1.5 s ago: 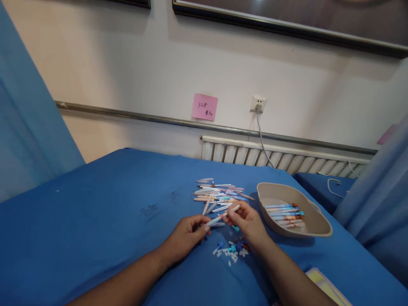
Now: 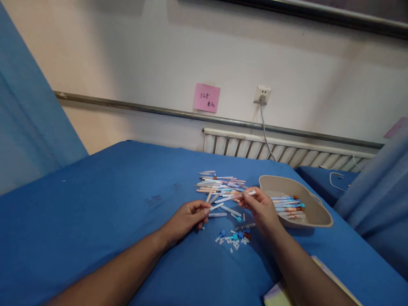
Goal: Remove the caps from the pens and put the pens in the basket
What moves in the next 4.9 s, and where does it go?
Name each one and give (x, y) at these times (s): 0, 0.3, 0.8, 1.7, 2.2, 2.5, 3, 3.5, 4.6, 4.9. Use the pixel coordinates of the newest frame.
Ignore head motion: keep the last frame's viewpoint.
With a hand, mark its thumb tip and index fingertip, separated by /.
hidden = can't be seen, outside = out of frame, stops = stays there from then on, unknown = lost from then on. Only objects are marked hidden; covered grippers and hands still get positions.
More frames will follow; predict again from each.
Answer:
pale blue pen barrel: (212, 208) (209, 204) (210, 202) (211, 208) (213, 212) (210, 217) (208, 219) stops
pink pen top section: (249, 194) (244, 197) (227, 216) stops
orange pen top section: hidden hidden hidden (232, 199) (226, 205) (225, 213) (225, 216) (225, 217) (226, 219) (222, 220)
left hand: (212, 211)/(212, 210) (208, 205)/(210, 206) (209, 205)/(209, 205) (212, 211)/(212, 208) (214, 215)/(216, 215) (216, 218)/(219, 220) (216, 221)/(220, 220) (214, 222)/(219, 221) stops
right hand: (246, 194)/(244, 197) (252, 189)/(247, 195) (241, 202)/(238, 203) (235, 199)/(233, 199) (231, 202)/(231, 202) (223, 215)/(222, 213) (221, 220)/(220, 217) (221, 218)/(223, 222) (222, 222)/(222, 221) (219, 222)/(223, 226)

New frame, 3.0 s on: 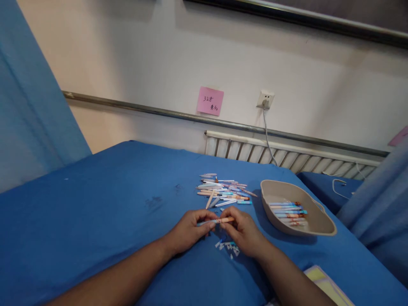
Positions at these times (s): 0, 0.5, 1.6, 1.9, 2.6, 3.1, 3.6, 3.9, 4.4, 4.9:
pale blue pen barrel: (209, 223) (208, 224) (209, 225) (209, 224) (209, 226) (214, 225) (207, 212) stops
orange pen top section: (226, 220) (226, 221) (227, 224) (223, 224) (226, 225) (223, 217) (220, 208) (220, 211) (220, 211) (221, 214)
left hand: (217, 224)/(221, 224) (215, 226)/(220, 225) (216, 226)/(218, 227) (216, 228)/(219, 227) (216, 230)/(220, 222) (216, 231)/(221, 227) (212, 215)/(216, 214) stops
right hand: (222, 224)/(222, 221) (222, 222)/(224, 226) (223, 226)/(223, 225) (220, 226)/(224, 230) (220, 228)/(221, 229) (222, 221)/(223, 233) (225, 246)/(218, 240) (224, 234)/(223, 233) (234, 206)/(233, 211) (231, 211)/(228, 215)

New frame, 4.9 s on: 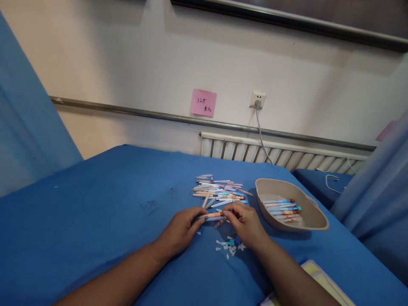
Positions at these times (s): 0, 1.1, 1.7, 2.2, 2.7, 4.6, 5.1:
left hand: (206, 218)/(210, 219) (208, 220)/(211, 223) (209, 220)/(212, 224) (208, 218)/(212, 221) (210, 221)/(213, 226) (278, 196)/(274, 196) (279, 197)/(275, 197)
right hand: (226, 211)/(223, 216) (228, 207)/(230, 215) (234, 203)/(229, 224) (229, 206)/(225, 202) (228, 208)/(231, 217) unknown

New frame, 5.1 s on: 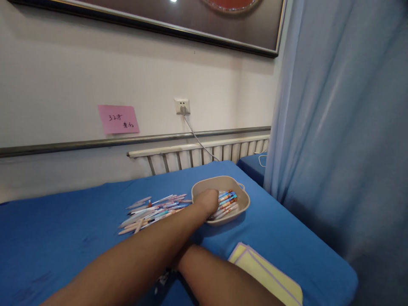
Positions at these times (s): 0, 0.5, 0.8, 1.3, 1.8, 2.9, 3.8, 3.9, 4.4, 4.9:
pale blue pen barrel: hidden (143, 263) (143, 263) (143, 263) (143, 263) (141, 272) (136, 285) stops
thin white pen refill: hidden hidden hidden hidden hidden hidden hidden hidden (153, 251) (151, 237)
left hand: (218, 202)/(217, 203) (137, 245)/(142, 237) (103, 273)/(113, 264) (110, 271)/(119, 263) (122, 265)/(131, 253) (128, 279)/(135, 275) (134, 268)/(138, 264) (137, 271)/(140, 265) (138, 262)/(142, 260) (133, 255)/(138, 258)

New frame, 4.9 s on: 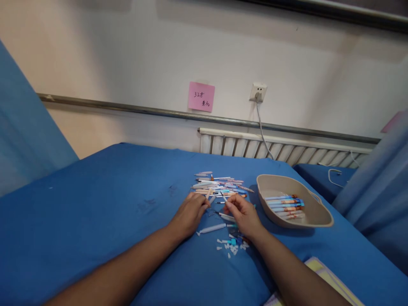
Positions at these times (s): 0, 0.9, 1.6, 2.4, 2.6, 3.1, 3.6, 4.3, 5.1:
thin white pen refill: (224, 197) (221, 205) (221, 206) (220, 207) (219, 209) (216, 206) (219, 196) (211, 200) (213, 206)
right hand: (227, 203)/(227, 207) (228, 208)/(226, 211) (229, 207)/(227, 212) (227, 209)/(225, 213) (226, 209)/(224, 213) (223, 216)/(211, 209) (233, 203)/(223, 196) (227, 208)/(218, 203) (227, 211)/(218, 210)

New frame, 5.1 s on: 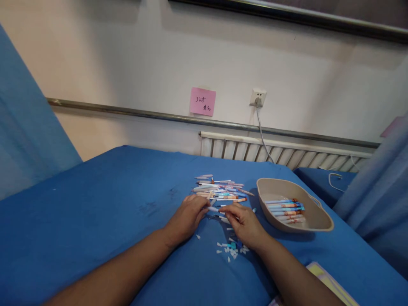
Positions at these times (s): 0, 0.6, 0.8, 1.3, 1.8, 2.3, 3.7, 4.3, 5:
pale blue pen barrel: (219, 227) (223, 224) (227, 230) (219, 210) (210, 215) (210, 217) (211, 216) (214, 219) (218, 218)
bright blue pen top section: hidden hidden hidden hidden hidden hidden (239, 198) (239, 195) (235, 209)
left hand: (208, 210)/(211, 211) (221, 226)/(228, 227) (226, 236)/(232, 239) (220, 214)/(221, 217) (215, 209)/(218, 211) (216, 209)/(218, 212) (217, 211)/(217, 214) (221, 219)/(220, 219) (221, 219)/(220, 220)
right hand: (228, 214)/(219, 213) (233, 203)/(222, 205) (236, 204)/(220, 204) (242, 192)/(236, 193) (235, 216)/(234, 216) (237, 211)/(235, 208) (241, 205)/(240, 196) (237, 196)/(240, 187) (227, 217)/(231, 211)

